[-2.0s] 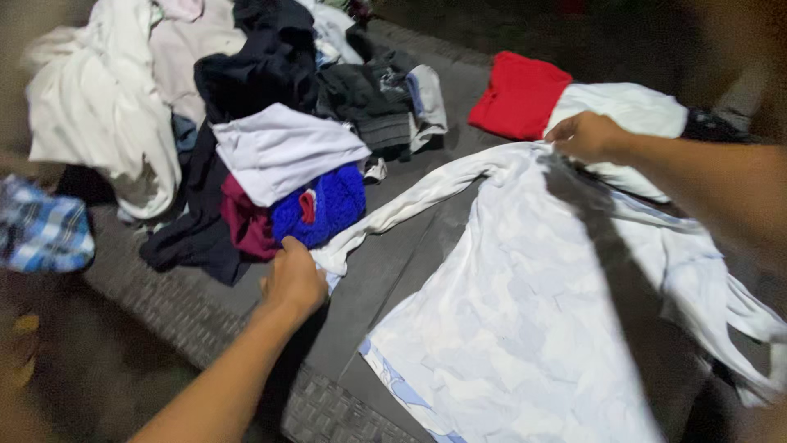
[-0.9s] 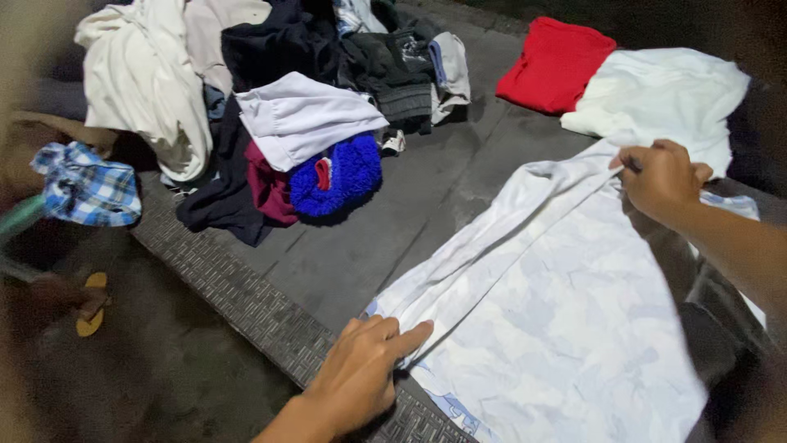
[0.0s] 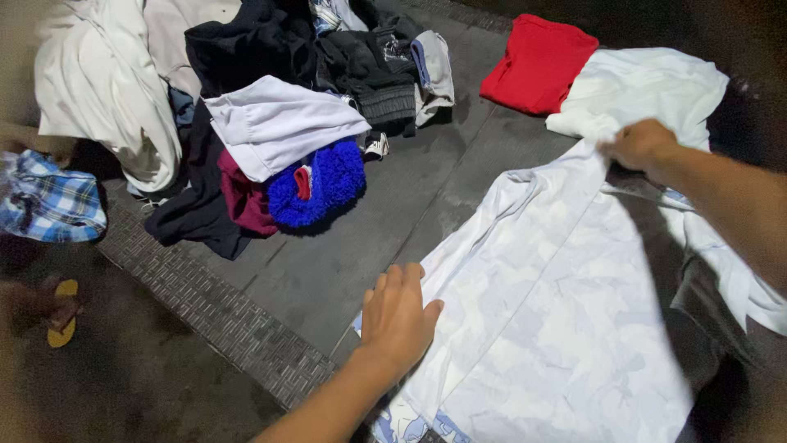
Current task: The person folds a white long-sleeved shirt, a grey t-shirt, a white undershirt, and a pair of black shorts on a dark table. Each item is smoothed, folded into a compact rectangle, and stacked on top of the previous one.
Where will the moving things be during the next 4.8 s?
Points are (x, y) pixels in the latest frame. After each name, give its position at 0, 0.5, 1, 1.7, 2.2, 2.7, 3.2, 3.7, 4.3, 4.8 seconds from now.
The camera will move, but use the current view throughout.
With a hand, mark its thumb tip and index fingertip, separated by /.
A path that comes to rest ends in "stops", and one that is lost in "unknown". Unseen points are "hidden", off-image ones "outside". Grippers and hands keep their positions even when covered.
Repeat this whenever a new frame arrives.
white long-sleeved shirt: (566, 302) (569, 303) (564, 303) (562, 293) (505, 317) (500, 314) (510, 318) (528, 299) (522, 285) (551, 323)
left hand: (438, 306)/(421, 277) (437, 316)/(420, 299) (403, 314)/(393, 298) (400, 380)/(404, 317) (353, 341)/(353, 311) (358, 328)/(347, 329) (371, 357)/(382, 316) outside/(574, 431) (624, 417)/(611, 413) (703, 284)/(684, 285)
right hand: (597, 152)/(620, 156) (563, 148)/(554, 137) (522, 160)/(521, 145) (458, 254)/(468, 210) (471, 338)/(487, 322) (376, 356)/(386, 374) (480, 365)/(491, 381) (744, 342)/(746, 350) outside outside

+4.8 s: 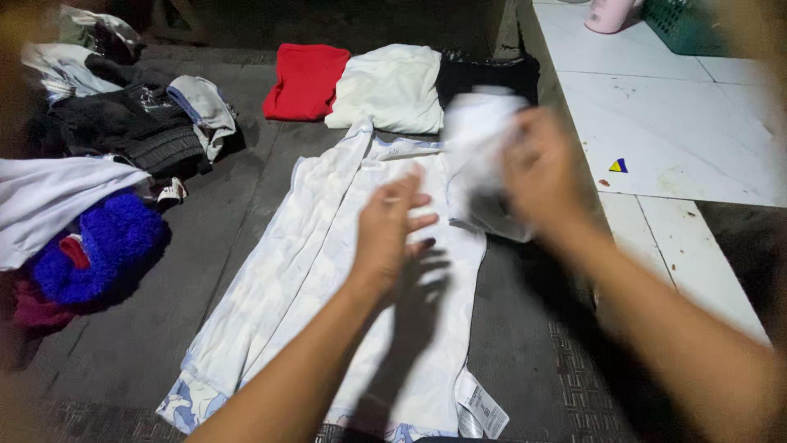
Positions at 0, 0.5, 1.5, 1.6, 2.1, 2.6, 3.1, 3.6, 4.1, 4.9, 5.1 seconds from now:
white long-sleeved shirt: (357, 265) (365, 264) (368, 264) (367, 269) (396, 260) (391, 253) (381, 244) (339, 252) (336, 254) (307, 248) (306, 256)
left hand: (410, 183)/(415, 192) (321, 311)/(319, 283) (268, 416)/(270, 396) (282, 421)/(292, 396) outside/(534, 436) (500, 423)/(473, 381) (385, 387)/(387, 371) (384, 367)/(360, 347) (439, 374)/(415, 341) (355, 347)/(318, 305) (391, 315)/(328, 276)
right hand: (501, 151)/(509, 134) (486, 253)/(455, 215) (471, 175)/(457, 160) (474, 159)/(467, 151) (498, 150)/(496, 142) (487, 161)/(505, 156) (459, 134)/(471, 130) (381, 137)/(391, 146) (405, 256)/(416, 228) (379, 178)/(368, 157) (352, 173)/(365, 117)

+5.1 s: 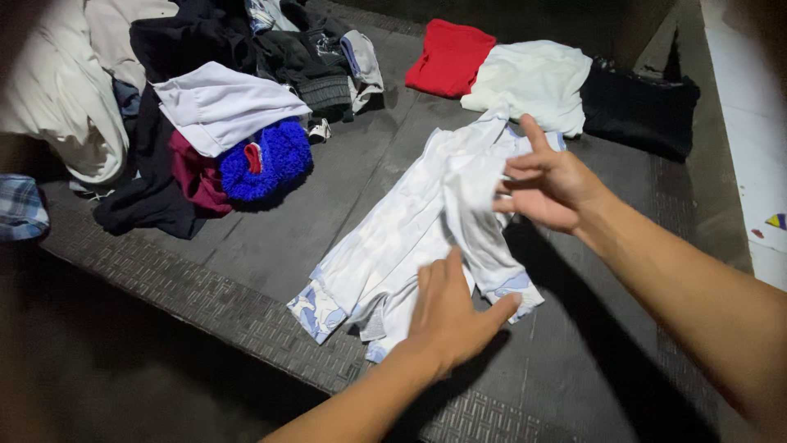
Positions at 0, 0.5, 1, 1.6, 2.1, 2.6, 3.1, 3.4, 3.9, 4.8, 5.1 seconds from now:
white long-sleeved shirt: (430, 228) (459, 225) (430, 231) (464, 226) (461, 214) (465, 211) (443, 227) (453, 217) (444, 224) (449, 236) (451, 241)
left hand: (516, 302)/(452, 251) (428, 159)/(443, 172) (469, 57)/(484, 85) (476, 181)/(452, 180) (398, 194)/(393, 176) (448, 261)/(471, 280) (422, 262)/(389, 252) (395, 194)/(392, 196) (429, 150)/(422, 132) (509, 331)/(496, 264) (536, 335)/(536, 318)
right hand: (510, 162)/(523, 115) (503, 212)/(496, 197) (446, 199)/(450, 188) (537, 154)/(538, 137) (559, 123)/(555, 129) (540, 115)/(536, 127) (480, 157)/(478, 139) (491, 210)/(490, 204) (461, 268)/(442, 259) (546, 291)/(528, 287) (515, 255)/(527, 237)

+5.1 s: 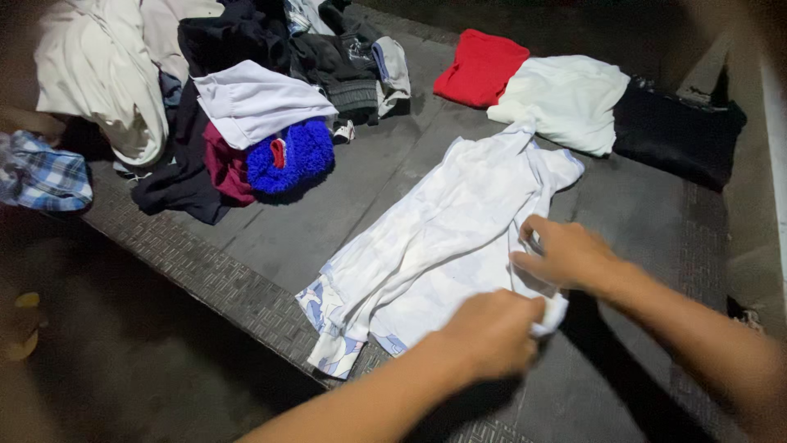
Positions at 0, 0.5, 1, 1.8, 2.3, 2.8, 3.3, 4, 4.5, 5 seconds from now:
white long-sleeved shirt: (455, 240) (450, 240) (463, 231) (468, 232) (463, 227) (454, 229) (437, 223) (433, 222) (419, 223) (428, 247)
left hand: (528, 340)/(531, 324) (558, 333)/(565, 320) (527, 323)/(517, 296) (503, 351)/(543, 317) (442, 299)/(458, 285) (392, 283)/(406, 252) (354, 265)/(344, 255) (359, 349)/(369, 280) (349, 336)/(351, 321) (416, 193)/(413, 194)
right hand: (519, 260)/(534, 244) (521, 232)/(534, 228) (579, 188)/(587, 203) (544, 161)/(539, 149) (544, 130)/(542, 130) (500, 139)/(497, 120) (435, 234)/(429, 209) (375, 353)/(376, 278) (422, 350)/(384, 300) (507, 223)/(502, 207)

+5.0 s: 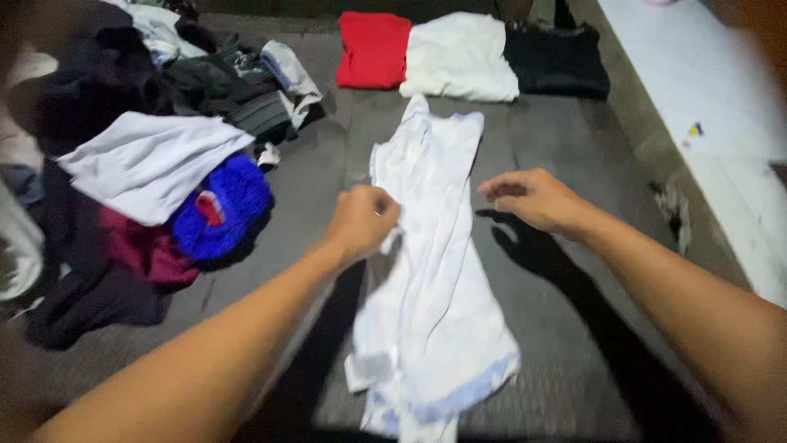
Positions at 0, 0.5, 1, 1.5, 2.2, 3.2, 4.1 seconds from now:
white long-sleeved shirt: (430, 258) (425, 243) (421, 229) (415, 223) (424, 230) (429, 223) (454, 230)
left hand: (397, 209)/(391, 211) (398, 182)/(408, 159) (396, 169)/(385, 142) (386, 161)/(377, 131) (424, 195)/(418, 182) (486, 191)/(462, 168) (595, 284)/(579, 246)
right hand: (497, 205)/(482, 192) (457, 164)/(453, 151) (471, 151)/(466, 124) (464, 139)/(456, 109) (449, 160)/(421, 136) (515, 140)/(508, 132) (539, 150)/(554, 146)

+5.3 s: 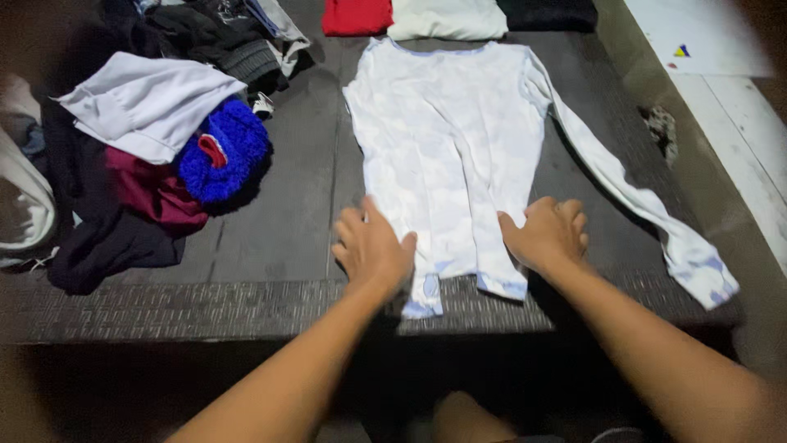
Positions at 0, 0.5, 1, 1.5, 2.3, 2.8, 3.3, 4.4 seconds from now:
white long-sleeved shirt: (449, 166) (454, 171) (474, 183) (450, 179) (499, 163) (480, 159) (474, 157) (486, 161)
left hand: (410, 238)/(368, 207) (363, 233)/(355, 234) (439, 261)/(406, 206) (709, 245)/(623, 227) (573, 148)/(543, 149) (641, 149)/(614, 169) (566, 211)/(517, 218) (526, 233)/(481, 218)
right hand: (503, 221)/(536, 217) (575, 222)/(598, 220) (583, 201)/(600, 176) (574, 153)/(586, 152) (565, 94)/(557, 117) (577, 80)/(535, 77) (520, 64)/(510, 59) (531, 103)/(523, 82)

